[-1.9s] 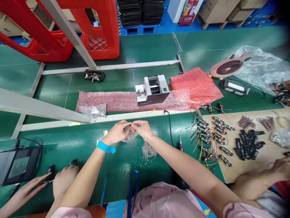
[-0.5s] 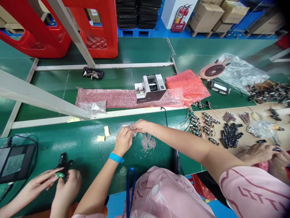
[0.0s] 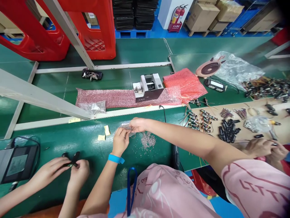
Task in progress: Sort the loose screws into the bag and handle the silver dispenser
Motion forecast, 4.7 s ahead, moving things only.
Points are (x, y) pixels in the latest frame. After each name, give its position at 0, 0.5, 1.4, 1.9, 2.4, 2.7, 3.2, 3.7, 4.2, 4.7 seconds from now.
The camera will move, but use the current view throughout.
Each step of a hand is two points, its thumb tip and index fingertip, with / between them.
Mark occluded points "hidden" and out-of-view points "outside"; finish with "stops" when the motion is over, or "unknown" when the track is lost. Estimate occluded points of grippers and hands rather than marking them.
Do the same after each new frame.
clear plastic bag of screws: (127, 128) (127, 128) (133, 127) (130, 129) (130, 130) (130, 130) (127, 128) stops
left hand: (129, 132)/(130, 133) (127, 131)/(129, 131) (133, 132)/(130, 131) (133, 131)/(130, 131) (131, 131)/(129, 131) (131, 130)/(129, 130) (148, 153)/(140, 139) (150, 145)/(148, 134) (154, 139)/(150, 142) (157, 139)/(156, 142)
right hand: (127, 128)/(126, 128) (131, 128)/(130, 128) (137, 126)/(134, 122) (133, 127)/(130, 124) (130, 124)/(131, 127) (129, 124)/(128, 126) (155, 148)/(152, 136) (150, 144)/(147, 138) (155, 138)/(155, 135) (149, 135)/(147, 138)

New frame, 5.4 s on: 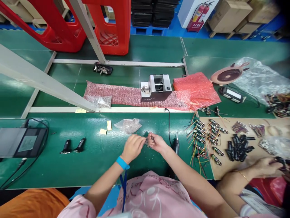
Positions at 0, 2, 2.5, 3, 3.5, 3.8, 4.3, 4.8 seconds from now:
clear plastic bag of screws: (129, 125) (130, 128) (132, 125) (129, 118) stops
yellow paper label: (154, 108) (154, 108) (154, 108) (153, 108) (150, 114) (152, 98) stops
left hand: (143, 141)/(145, 139) (131, 128)/(131, 128) (131, 129)/(132, 127) (141, 143)/(141, 133) (143, 144)/(143, 136) (141, 144)/(142, 136) (141, 144)/(142, 136) (144, 142)/(141, 132)
right hand: (148, 132)/(150, 135) (130, 124)/(130, 127) (143, 121)/(137, 121) (147, 118)/(146, 112) (151, 119)/(149, 118) (151, 111)/(150, 112) (135, 88)/(131, 89) (154, 115)/(154, 108)

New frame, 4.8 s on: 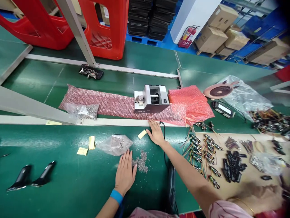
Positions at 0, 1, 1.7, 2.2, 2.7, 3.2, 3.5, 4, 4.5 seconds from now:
left hand: (135, 165)/(132, 152) (136, 153)/(134, 141) (143, 153)/(144, 141) (132, 157)/(132, 152) (134, 153)/(135, 152) (131, 154)/(132, 151) stops
right hand: (148, 130)/(149, 122) (149, 145)/(146, 140) (147, 149)/(142, 143) (142, 147)/(137, 141) (141, 146)/(137, 142) (129, 117)/(127, 117) stops

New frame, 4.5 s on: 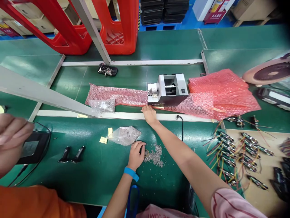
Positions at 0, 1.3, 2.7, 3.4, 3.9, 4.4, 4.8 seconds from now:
pile of small loose screws: (154, 156) (148, 157) (155, 151) (148, 157) (151, 157) stops
left hand: (143, 146)/(146, 145) (143, 152)/(144, 153) (153, 156)/(150, 144) (140, 159)/(141, 151) (137, 159)/(138, 153) (139, 156)/(140, 151) (132, 154)/(136, 149)
right hand: (142, 110)/(142, 110) (156, 156)/(150, 151) (158, 155)/(156, 147) (147, 163)/(152, 160) (151, 147)/(158, 155) (163, 141)/(167, 151) (158, 144)/(164, 154)

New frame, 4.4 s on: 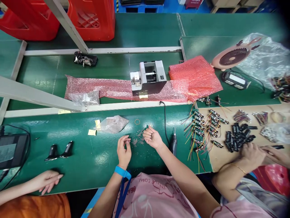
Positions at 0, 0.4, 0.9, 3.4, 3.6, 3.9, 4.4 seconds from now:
clear plastic bag of screws: (113, 124) (113, 124) (115, 125) (108, 126) (108, 126) (109, 125) (111, 125)
left hand: (127, 141)/(129, 136) (121, 139)/(123, 135) (118, 128)/(121, 126) (116, 128)/(116, 129) (117, 128)/(116, 129) (116, 128)/(117, 131) (120, 128)/(119, 127)
right hand: (148, 125)/(152, 133) (144, 128)/(150, 136) (123, 117)/(125, 122) (105, 122)/(108, 126) (108, 124)/(112, 127) (117, 127)/(116, 129) (120, 125)/(118, 128)

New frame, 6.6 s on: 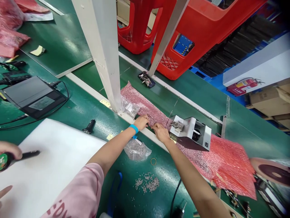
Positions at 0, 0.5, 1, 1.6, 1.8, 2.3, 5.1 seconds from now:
pile of small loose screws: (148, 183) (148, 183) (148, 183) (148, 183) (148, 183) (143, 182) (148, 194)
left hand: (148, 126)/(148, 124) (149, 125)/(148, 124) (150, 122)/(150, 119) (136, 173)/(136, 173) (132, 172)/(133, 172) (141, 179)/(143, 166) (134, 212)/(137, 194)
right hand: (155, 129)/(151, 128) (153, 129)/(152, 130) (155, 132)/(153, 133) (152, 147)/(150, 148) (149, 152)/(146, 152) (144, 178)/(139, 174) (153, 216)/(161, 203)

